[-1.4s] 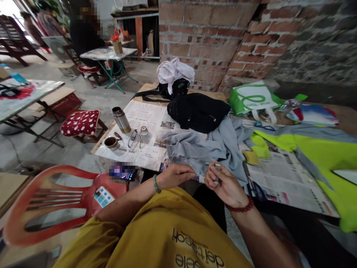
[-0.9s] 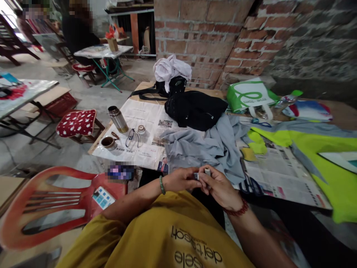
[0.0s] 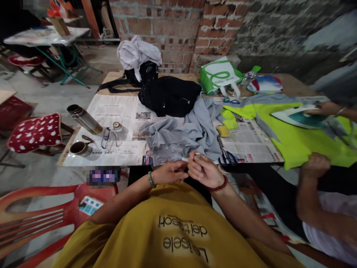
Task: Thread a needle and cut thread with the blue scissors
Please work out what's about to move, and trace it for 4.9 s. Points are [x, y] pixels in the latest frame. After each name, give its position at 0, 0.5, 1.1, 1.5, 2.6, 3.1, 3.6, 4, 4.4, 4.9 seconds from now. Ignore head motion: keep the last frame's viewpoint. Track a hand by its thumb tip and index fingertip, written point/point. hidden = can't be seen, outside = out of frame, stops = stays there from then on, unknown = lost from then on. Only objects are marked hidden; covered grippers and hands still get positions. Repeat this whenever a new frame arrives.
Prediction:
small spool of grey thread: [197, 157] [194, 160] [200, 157] [210, 149] [225, 151] [251, 152] [259, 159] [225, 157] [199, 163] [214, 158]
left hand: [190, 176]/[195, 168] [171, 163]/[173, 168] [158, 157]/[158, 160] [143, 149]/[143, 152] unknown
right hand: [195, 157]/[193, 158] [193, 158]/[190, 155] [198, 156]/[200, 158] [205, 154]/[207, 155] [227, 153]/[225, 155] [244, 155]/[249, 160] [252, 159]/[256, 161] [216, 159]/[219, 158] [191, 167]/[193, 165] [211, 161]/[208, 158]

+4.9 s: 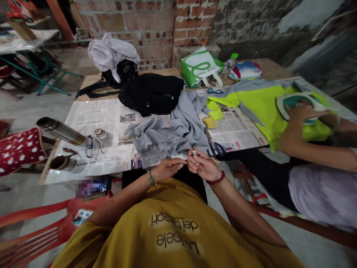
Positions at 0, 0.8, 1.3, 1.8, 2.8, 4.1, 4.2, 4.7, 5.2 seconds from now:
small spool of grey thread: [195, 154] [201, 156] [222, 133] [226, 138] [220, 136] [220, 136] [220, 136] [220, 136] hidden
large blue-handled scissors: [214, 146] [214, 146] [214, 146] [214, 146] [221, 152] [220, 149] [219, 148] [217, 144] [219, 146]
left hand: [186, 166]/[188, 167] [181, 159]/[182, 161] [209, 141]/[211, 144] [206, 138]/[208, 141] [203, 136]/[207, 136] [202, 138]/[205, 139] [202, 138]/[205, 139] [185, 147]/[186, 149] [172, 151]/[172, 153]
right hand: [194, 157]/[192, 155] [199, 155]/[198, 151] [221, 137]/[220, 135] [223, 139]/[223, 137] [224, 163]/[219, 155] [218, 151]/[220, 150] [219, 151]/[222, 149] [220, 148]/[220, 144] [220, 140]/[218, 138]

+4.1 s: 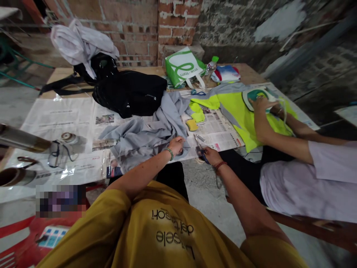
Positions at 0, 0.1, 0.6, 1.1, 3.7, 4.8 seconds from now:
left hand: [183, 140]/[186, 142] [182, 141]/[185, 142] [164, 152]/[164, 153] [149, 157]/[150, 158] [127, 163]/[132, 164] [140, 174]/[146, 172]
right hand: [199, 153]/[201, 152] [200, 153]/[203, 150] [201, 150]/[202, 146] [201, 141]/[200, 140] [143, 175]/[144, 178] [145, 167]/[145, 166]

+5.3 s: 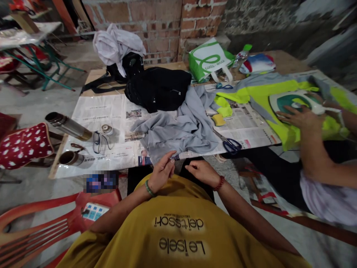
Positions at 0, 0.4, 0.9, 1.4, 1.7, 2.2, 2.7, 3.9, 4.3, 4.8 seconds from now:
left hand: [175, 159]/[176, 152] [179, 166]/[179, 151] [179, 166]/[175, 150] [179, 169]/[180, 158] [171, 171]/[176, 161] [158, 168]/[160, 155] [161, 173]/[166, 170] [172, 175]/[175, 175] [169, 173]/[171, 175] [167, 184]/[169, 186]
right hand: [184, 166]/[188, 173] [178, 160]/[175, 162] [184, 158]/[182, 159] [184, 161]/[183, 163] [177, 171]/[179, 173] [179, 176]/[180, 177] [179, 180]/[180, 180] [175, 176]/[178, 176] [171, 172]/[173, 172] [172, 182]/[173, 182]

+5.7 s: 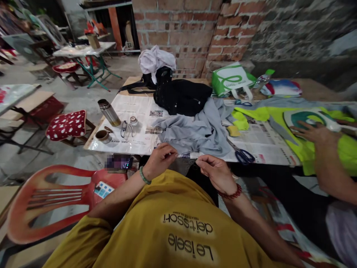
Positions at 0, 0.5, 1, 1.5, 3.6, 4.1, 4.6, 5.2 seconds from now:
length of fine thread: [187, 158] [195, 157] [195, 150] [195, 151] hidden hidden hidden hidden
left hand: [175, 153]/[176, 157] [186, 158]/[194, 157] [183, 154]/[190, 153] [190, 150]/[189, 154] [233, 132]/[237, 131] [235, 134]/[236, 133] [236, 133]/[237, 135] [243, 128]/[244, 129]
right hand: [196, 161]/[197, 163] [196, 153]/[195, 156] [199, 148]/[198, 153] [199, 150]/[198, 154] unknown

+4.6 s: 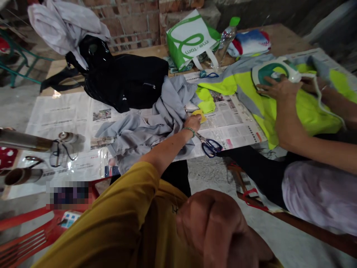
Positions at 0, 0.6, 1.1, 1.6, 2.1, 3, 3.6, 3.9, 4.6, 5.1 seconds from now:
length of fine thread: hidden hidden hidden [33, 224] [61, 220] [76, 215] [85, 210] [83, 214] [87, 208] [80, 209]
sewing needle: hidden hidden hidden [42, 218] [61, 220] [80, 211] [83, 205] [85, 210] [88, 205] [93, 205]
left hand: [199, 119]/[202, 121] [201, 118]/[203, 118] [105, 181]/[113, 180] [33, 227]/[44, 221] [52, 231]/[66, 211] [75, 218]/[82, 216] [79, 212]/[82, 208] [81, 217]/[88, 204] [83, 211]/[91, 209] [86, 212]/[96, 204]
right hand: outside [192, 180]/[191, 183] [118, 188]/[110, 190] [43, 222]/[28, 229] [69, 218]/[60, 223] [81, 215]/[75, 218] [89, 211]/[87, 212] [86, 213]/[86, 216] [90, 208]/[92, 211] [85, 208]/[81, 211]

